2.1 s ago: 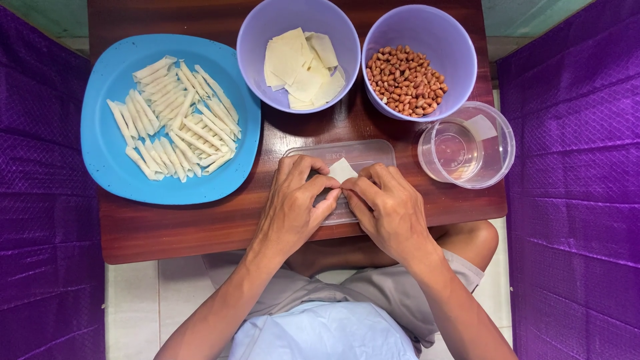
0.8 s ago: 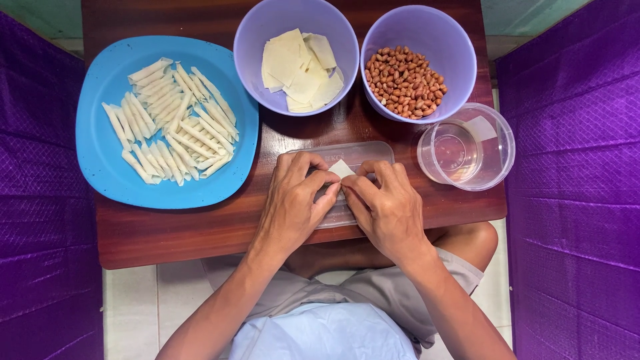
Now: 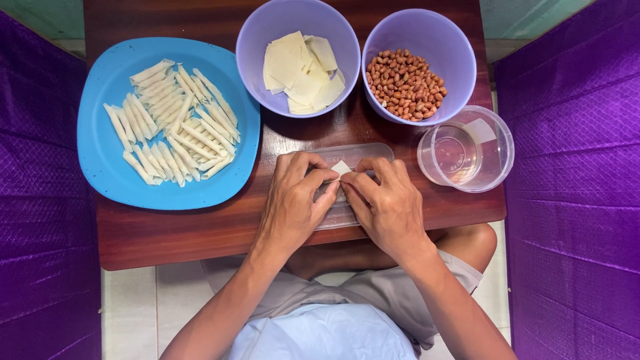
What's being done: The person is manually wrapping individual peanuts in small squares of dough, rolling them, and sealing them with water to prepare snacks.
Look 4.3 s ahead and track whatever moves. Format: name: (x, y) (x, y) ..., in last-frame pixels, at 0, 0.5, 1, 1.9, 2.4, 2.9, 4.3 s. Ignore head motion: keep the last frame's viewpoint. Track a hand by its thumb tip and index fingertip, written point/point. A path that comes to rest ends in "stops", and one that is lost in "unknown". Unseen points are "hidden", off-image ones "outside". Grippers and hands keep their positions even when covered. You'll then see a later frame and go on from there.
small white dough wrapper: (341, 170) (337, 171) (335, 177) (398, 189) (434, 192) stops
left hand: (338, 184)/(335, 180) (337, 184)/(336, 169) (339, 192)/(344, 185) (401, 190)/(400, 202) (436, 196)/(430, 207) stops
right hand: (347, 181)/(346, 180) (344, 177)/(343, 172) (346, 179)/(343, 176) (504, 162)/(488, 157) (498, 163)/(468, 172) (503, 164)/(472, 172) (486, 216)/(456, 199)

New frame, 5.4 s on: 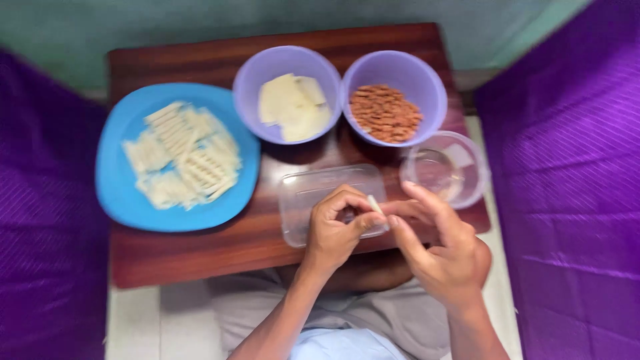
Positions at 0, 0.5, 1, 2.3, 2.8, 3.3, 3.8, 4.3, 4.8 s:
small white dough wrapper: (376, 207) (243, 217) (123, 166) hidden hidden hidden hidden hidden hidden
small white dough wrapper: hidden hidden hidden hidden hidden hidden (271, 96) (253, 101) (252, 97)
left hand: (382, 220)/(370, 217) (244, 234)/(232, 229) (127, 176)/(123, 161) (260, 118)/(256, 115) (269, 117)/(275, 116) (260, 124)/(265, 108) (260, 99)/(268, 91) (247, 96)/(250, 83) (250, 89)/(249, 77)
right hand: (392, 227)/(409, 183) (261, 225)/(255, 184) (178, 158)/(156, 129) (312, 91)/(299, 75) (316, 93)/(302, 76) (317, 97)/(307, 79) (309, 96)/(299, 78) (268, 96)/(261, 57) (270, 95)/(268, 64)

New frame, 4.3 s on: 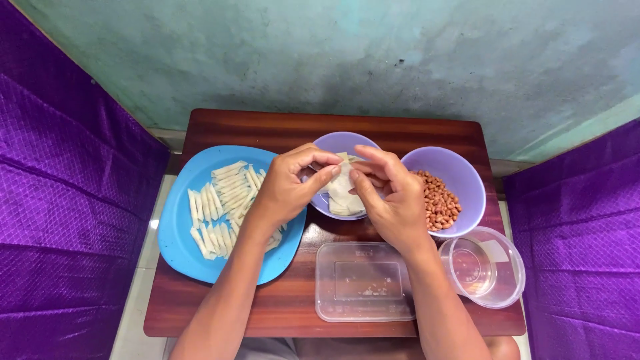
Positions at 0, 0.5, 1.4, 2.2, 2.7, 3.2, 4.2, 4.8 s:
small white dough wrapper: (342, 177) (343, 174) (348, 172) (360, 178) (369, 169) (393, 162) (372, 172) (360, 161)
small white dough wrapper: hidden hidden hidden (354, 185) (356, 173) (361, 173) (342, 179) (341, 163)
left hand: (337, 172)/(341, 161) (343, 168)/(345, 160) (345, 168)/(347, 167) (352, 180)/(352, 180) (347, 178)/(347, 178) (346, 179)/(343, 179) (335, 163)/(351, 151) (340, 158)/(359, 144)
right hand: (356, 175)/(358, 145) (357, 174)/(362, 150) (358, 174)/(363, 155) (374, 174)/(378, 151) (389, 168)/(394, 151) (415, 157)/(418, 149) (389, 165)/(384, 159) (369, 163)/(379, 146)

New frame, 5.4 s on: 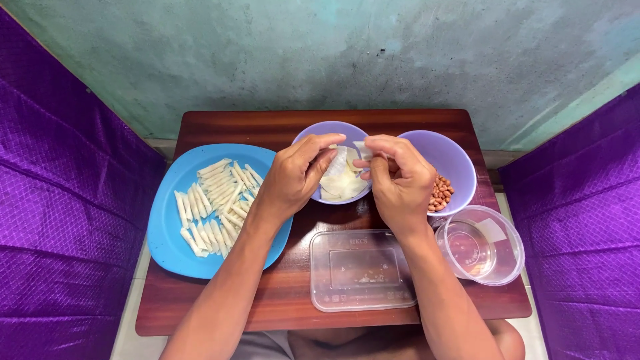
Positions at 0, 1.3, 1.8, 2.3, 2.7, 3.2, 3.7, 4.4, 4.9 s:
small white dough wrapper: (363, 151) (359, 156) (360, 161) (368, 257) (369, 273) (370, 271) (375, 274) stops
small white dough wrapper: (331, 153) (333, 160) (338, 178) stops
left hand: (333, 151)/(346, 136) (340, 163)/(348, 146) (346, 172)/(349, 141) (368, 207)/(375, 188) (362, 273)/(365, 265) (362, 264)/(363, 259) (413, 201)/(426, 186) (402, 204)/(427, 190) (405, 203)/(429, 188)
right hand: (376, 148)/(368, 142) (368, 156)/(371, 139) (370, 165)/(376, 146) (377, 257)/(378, 236) (378, 273)/(377, 258) (410, 267)/(407, 260) (415, 192)/(410, 173) (442, 183)/(433, 180) (414, 190)/(414, 181)

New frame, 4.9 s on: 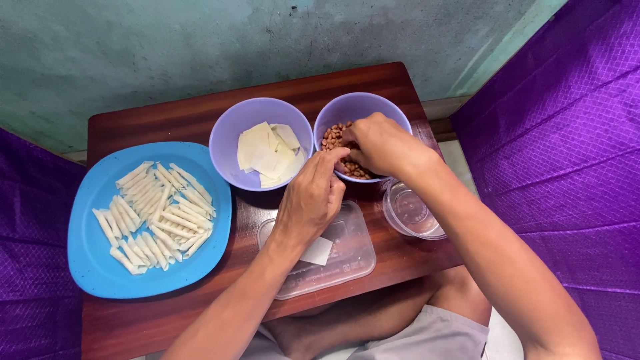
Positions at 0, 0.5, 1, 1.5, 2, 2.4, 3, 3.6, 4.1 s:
pinch of reddish peanuts: hidden hidden hidden hidden (360, 139) (352, 147) (352, 148) (355, 140) (322, 256)
left hand: (331, 173)/(348, 152) (331, 174)/(349, 151) (330, 174)/(347, 150) (331, 174)/(349, 151) (333, 173)/(349, 152) (332, 175)/(348, 153) (331, 174)/(347, 153) (328, 173)/(343, 147) (305, 244)/(306, 241)
right hand: (349, 157)/(349, 148) (374, 126)/(372, 130) (362, 150)/(360, 144) (366, 136)/(365, 134) (367, 137)/(359, 141) (358, 145)/(353, 143) (361, 151)/(358, 147) (367, 146)/(365, 140) (333, 262)/(322, 262)

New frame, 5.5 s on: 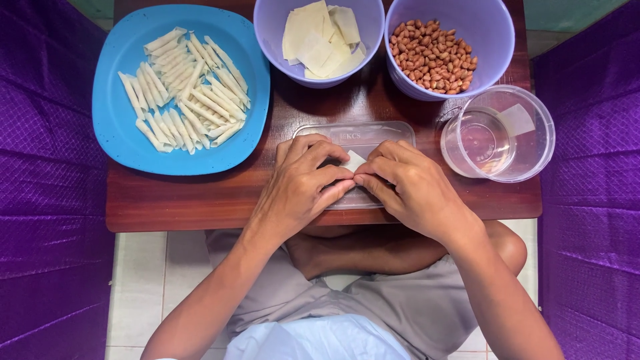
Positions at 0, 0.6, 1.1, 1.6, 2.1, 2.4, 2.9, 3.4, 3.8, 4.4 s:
left hand: (352, 183)/(348, 179) (352, 182)/(350, 179) (353, 179)/(349, 172) (352, 175)/(350, 172) (352, 172)/(348, 170) (352, 172)/(350, 164) (354, 170)/(353, 164) (355, 171)/(356, 155) (353, 171)/(354, 153) (349, 168)/(351, 149)
right hand: (361, 178)/(368, 180) (365, 183)/(361, 178) (363, 173)/(364, 173) (360, 173)/(360, 170) (357, 170)/(360, 169) (357, 169)/(359, 167) (363, 163)/(362, 160) (365, 161)/(365, 160) stops

